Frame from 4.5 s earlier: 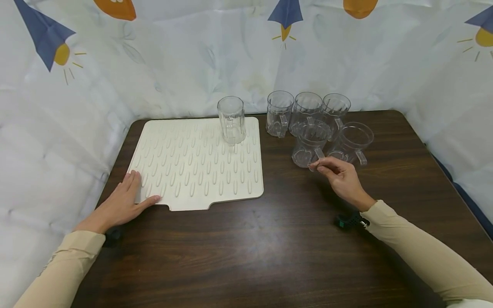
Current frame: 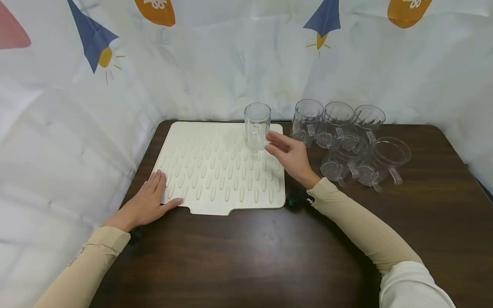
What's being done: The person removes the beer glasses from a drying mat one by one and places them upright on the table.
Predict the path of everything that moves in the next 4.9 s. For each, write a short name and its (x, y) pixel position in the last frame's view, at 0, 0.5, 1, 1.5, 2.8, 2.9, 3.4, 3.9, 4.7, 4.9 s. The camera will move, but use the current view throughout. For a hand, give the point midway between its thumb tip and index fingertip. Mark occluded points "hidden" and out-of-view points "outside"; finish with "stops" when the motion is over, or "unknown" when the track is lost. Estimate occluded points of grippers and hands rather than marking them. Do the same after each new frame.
clear beer mug with handle: (257, 127) (257, 127) (257, 126) (258, 126) (261, 127) (262, 127) (265, 128) (269, 131) (278, 133) (278, 134)
left hand: (158, 187) (159, 189) (159, 188) (159, 188) (158, 186) (157, 185) (166, 178) (186, 171) (219, 156) (222, 155)
right hand: (257, 139) (244, 140) (238, 143) (239, 144) (242, 148) (242, 148) (248, 152) (255, 160) (273, 163) (274, 163)

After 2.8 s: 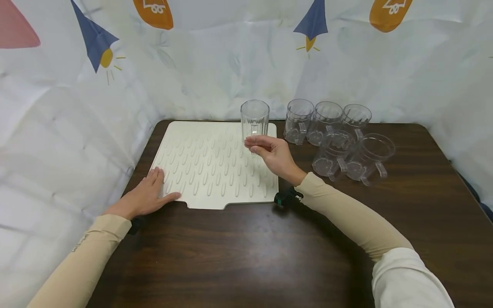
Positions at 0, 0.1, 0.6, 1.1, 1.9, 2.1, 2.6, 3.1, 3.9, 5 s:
clear beer mug with handle: (255, 124) (255, 124) (258, 125) (262, 128) (270, 129) (270, 130) (272, 133) (280, 136) (281, 143) (282, 147)
left hand: (156, 183) (155, 181) (163, 174) (183, 166) (214, 152) (217, 151) (224, 143) (234, 142) (245, 147) (249, 153)
right hand: (236, 144) (237, 144) (242, 148) (248, 155) (266, 157) (267, 157) (270, 159) (276, 161) (275, 170) (272, 177)

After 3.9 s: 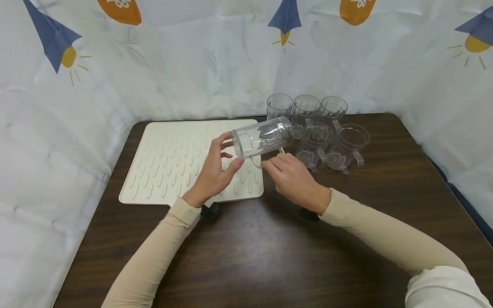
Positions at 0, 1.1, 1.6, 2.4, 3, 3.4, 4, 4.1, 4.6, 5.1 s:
clear beer mug with handle: (262, 138) (263, 143) (260, 141) (255, 138) (257, 136) (260, 134) (261, 133) (260, 133) (262, 129) (263, 125)
right hand: (258, 166) (256, 173) (260, 166) (271, 161) (267, 164) (267, 159) (268, 160) (268, 160) (277, 149) (276, 148)

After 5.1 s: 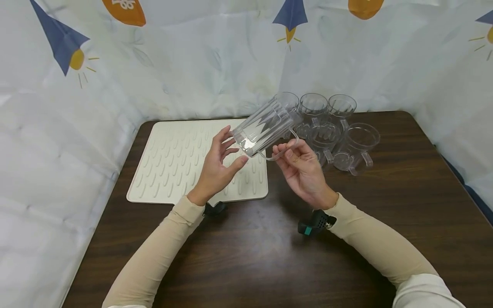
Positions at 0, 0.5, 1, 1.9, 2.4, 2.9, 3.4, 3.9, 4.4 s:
clear beer mug with handle: (267, 126) (269, 121) (272, 122) (276, 137) (281, 143) (282, 146) (286, 147) (289, 146) hidden
left hand: (226, 141) (212, 146) (197, 162) (161, 174) (146, 180) (143, 188) unknown
right hand: (278, 149) (279, 145) (278, 147) (273, 162) (274, 167) (275, 171) (279, 171) (281, 170) unknown

